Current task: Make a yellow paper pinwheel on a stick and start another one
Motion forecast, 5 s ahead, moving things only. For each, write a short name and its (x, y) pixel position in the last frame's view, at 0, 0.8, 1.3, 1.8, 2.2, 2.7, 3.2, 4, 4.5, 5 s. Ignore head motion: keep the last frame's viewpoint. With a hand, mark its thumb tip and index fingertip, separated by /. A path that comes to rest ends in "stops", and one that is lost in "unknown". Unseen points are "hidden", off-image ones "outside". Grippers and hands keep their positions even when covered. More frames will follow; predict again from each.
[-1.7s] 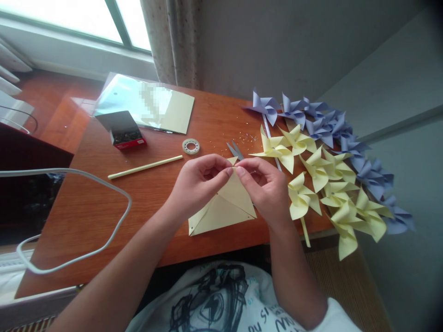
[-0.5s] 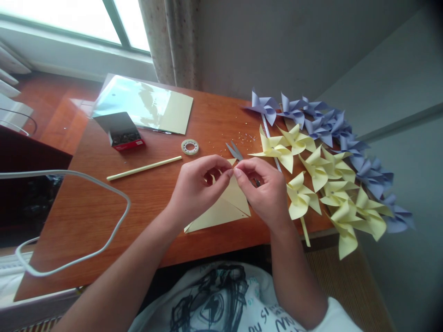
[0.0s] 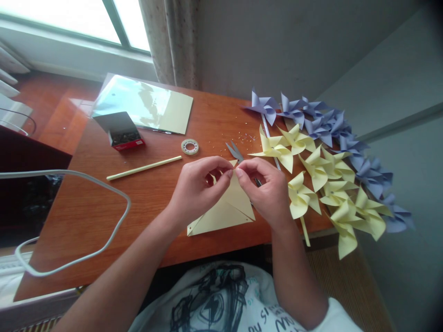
left hand: (232, 174)/(233, 177) (235, 173)/(231, 173) (233, 171)/(229, 172) (232, 170)/(229, 171) (235, 171)/(232, 171) (231, 171)/(230, 172) (228, 170)/(229, 171) (228, 165)/(228, 169) (229, 166)/(231, 168) (235, 171)/(235, 174)
right hand: (238, 171)/(236, 175) (238, 172)/(234, 175) (235, 174)/(226, 171) (235, 176)/(224, 170) (238, 172)/(230, 169) (237, 170)/(231, 171) (236, 171)/(229, 168) (235, 173)/(225, 163) (235, 172)/(226, 165) (238, 170)/(234, 170)

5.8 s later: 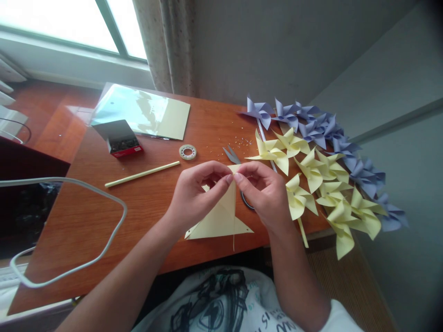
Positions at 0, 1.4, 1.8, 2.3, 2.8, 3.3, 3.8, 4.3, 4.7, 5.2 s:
yellow paper square with diagonal cuts: (221, 208) (219, 206) (217, 205) (219, 203) (221, 201) (223, 201) (222, 200) (222, 201) (218, 197) (218, 200)
scissors with black and white handles: (237, 161) (242, 170) (247, 166) (247, 180) (246, 181) (246, 181) (246, 182) (247, 179) (251, 149) (254, 154)
left hand: (237, 179)/(233, 181) (231, 177)/(230, 179) (228, 175)/(227, 177) (228, 175)/(229, 174) (230, 177)/(232, 174) (229, 177)/(232, 175) (226, 178)/(232, 176) (228, 177)/(233, 177) (225, 171)/(223, 173) (228, 172)/(222, 174)
right hand: (235, 176)/(235, 177) (247, 191)/(253, 183) (252, 189)/(256, 182) (245, 205)/(258, 185) (248, 200)/(263, 183) (251, 199)/(264, 184) (252, 199)/(264, 184) (251, 198)/(263, 184) (255, 164)/(252, 176) (260, 165)/(255, 179)

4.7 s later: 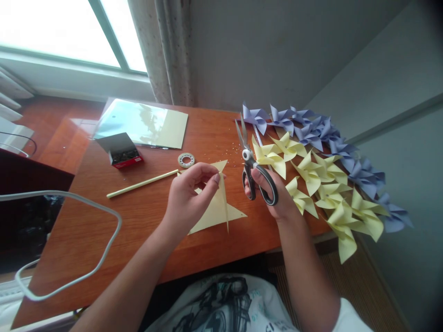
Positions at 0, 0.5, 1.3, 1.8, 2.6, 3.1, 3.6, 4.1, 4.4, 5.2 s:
yellow paper square with diagonal cuts: (216, 204) (215, 207) (218, 205) (220, 199) (219, 203) (220, 195) (230, 183) (228, 193) (223, 187) (214, 203)
scissors with black and white handles: (247, 156) (251, 160) (242, 174) (240, 175) (232, 169) stops
left hand: (222, 178)/(220, 181) (225, 180)/(220, 182) (226, 181)/(220, 183) (226, 182)/(222, 178) (231, 186)/(229, 187) (223, 176)/(221, 181) (211, 170)/(211, 164) (212, 170)/(216, 165) (208, 164)/(201, 173) (221, 180)/(219, 187)
right hand: (250, 170)/(249, 182) (256, 171)/(253, 185) (244, 189)/(256, 188) (246, 193)/(253, 187) (231, 181)/(230, 185) (241, 176)/(240, 180) (265, 174)/(262, 177) (264, 184)/(262, 191) (261, 183)/(259, 183) (237, 178)/(235, 176)

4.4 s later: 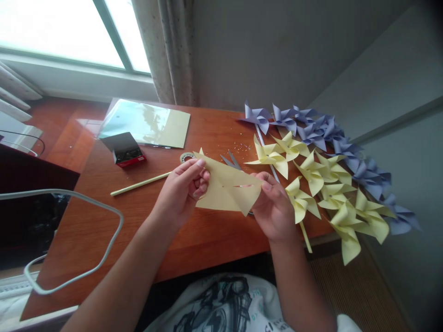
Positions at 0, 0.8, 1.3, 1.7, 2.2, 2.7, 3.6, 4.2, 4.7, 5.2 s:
yellow paper square with diagonal cuts: (224, 186) (215, 202) (215, 210) (215, 211) (214, 211) (214, 212) (215, 211) (215, 211) (215, 209) (216, 213)
left hand: (209, 162)/(202, 172) (223, 179)/(220, 186) (227, 181)/(226, 186) (229, 185)/(228, 190) (230, 185)/(229, 189) (231, 181)/(230, 186) (234, 184)/(229, 189) (234, 187)/(230, 190) (230, 182)/(227, 184) (227, 184)/(226, 186)
right hand: (262, 182)/(260, 182) (238, 177)/(236, 175) (231, 176)/(228, 179) (232, 177)/(229, 179) (232, 178)/(226, 179) (232, 183)/(222, 178) (230, 179)/(228, 180) (230, 180)/(228, 183) stops

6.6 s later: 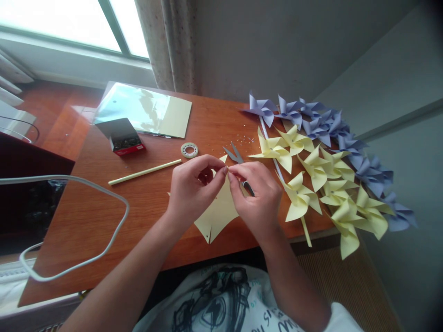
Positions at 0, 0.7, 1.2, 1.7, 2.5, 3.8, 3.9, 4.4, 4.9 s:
yellow paper square with diagonal cuts: (217, 204) (217, 203) (219, 205) (219, 203) (220, 201) (226, 206) (226, 206) (222, 204) (224, 201)
left hand: (226, 171)/(225, 174) (227, 172)/(227, 174) (224, 171)/(225, 175) (226, 169)/(226, 174) (224, 169)/(225, 177) (238, 180)/(238, 183) (236, 179)/(237, 183) (230, 175)/(232, 180) (231, 174)/(231, 178)
right hand: (233, 175)/(226, 174) (236, 175)/(227, 172) (235, 172)/(227, 170) (236, 177)/(224, 166) (234, 180)/(225, 167) (240, 172)/(239, 176) (238, 173)/(238, 175) (255, 182)/(254, 175) (252, 185)/(254, 175)

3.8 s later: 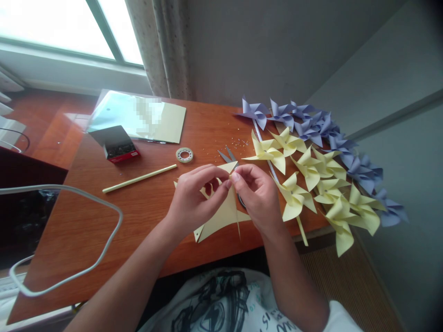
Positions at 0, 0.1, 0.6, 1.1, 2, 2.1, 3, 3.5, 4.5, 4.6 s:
scissors with black and white handles: (232, 160) (232, 160) (238, 171) (239, 169) (243, 184) (244, 186) (244, 184) (247, 144) (246, 154) (245, 156)
left hand: (232, 184)/(232, 186) (230, 183)/(231, 186) (224, 179)/(226, 184) (225, 178)/(225, 182) (228, 181)/(235, 180) (227, 182)/(234, 183) (229, 181)/(232, 185) (224, 174)/(223, 179) stops
right hand: (233, 175)/(233, 179) (232, 176)/(232, 179) (250, 184)/(249, 178) (248, 188)/(249, 177) (247, 210)/(247, 179) (249, 212)/(248, 180) (249, 205)/(249, 178) (260, 150)/(238, 161) (250, 163)/(241, 162) unknown

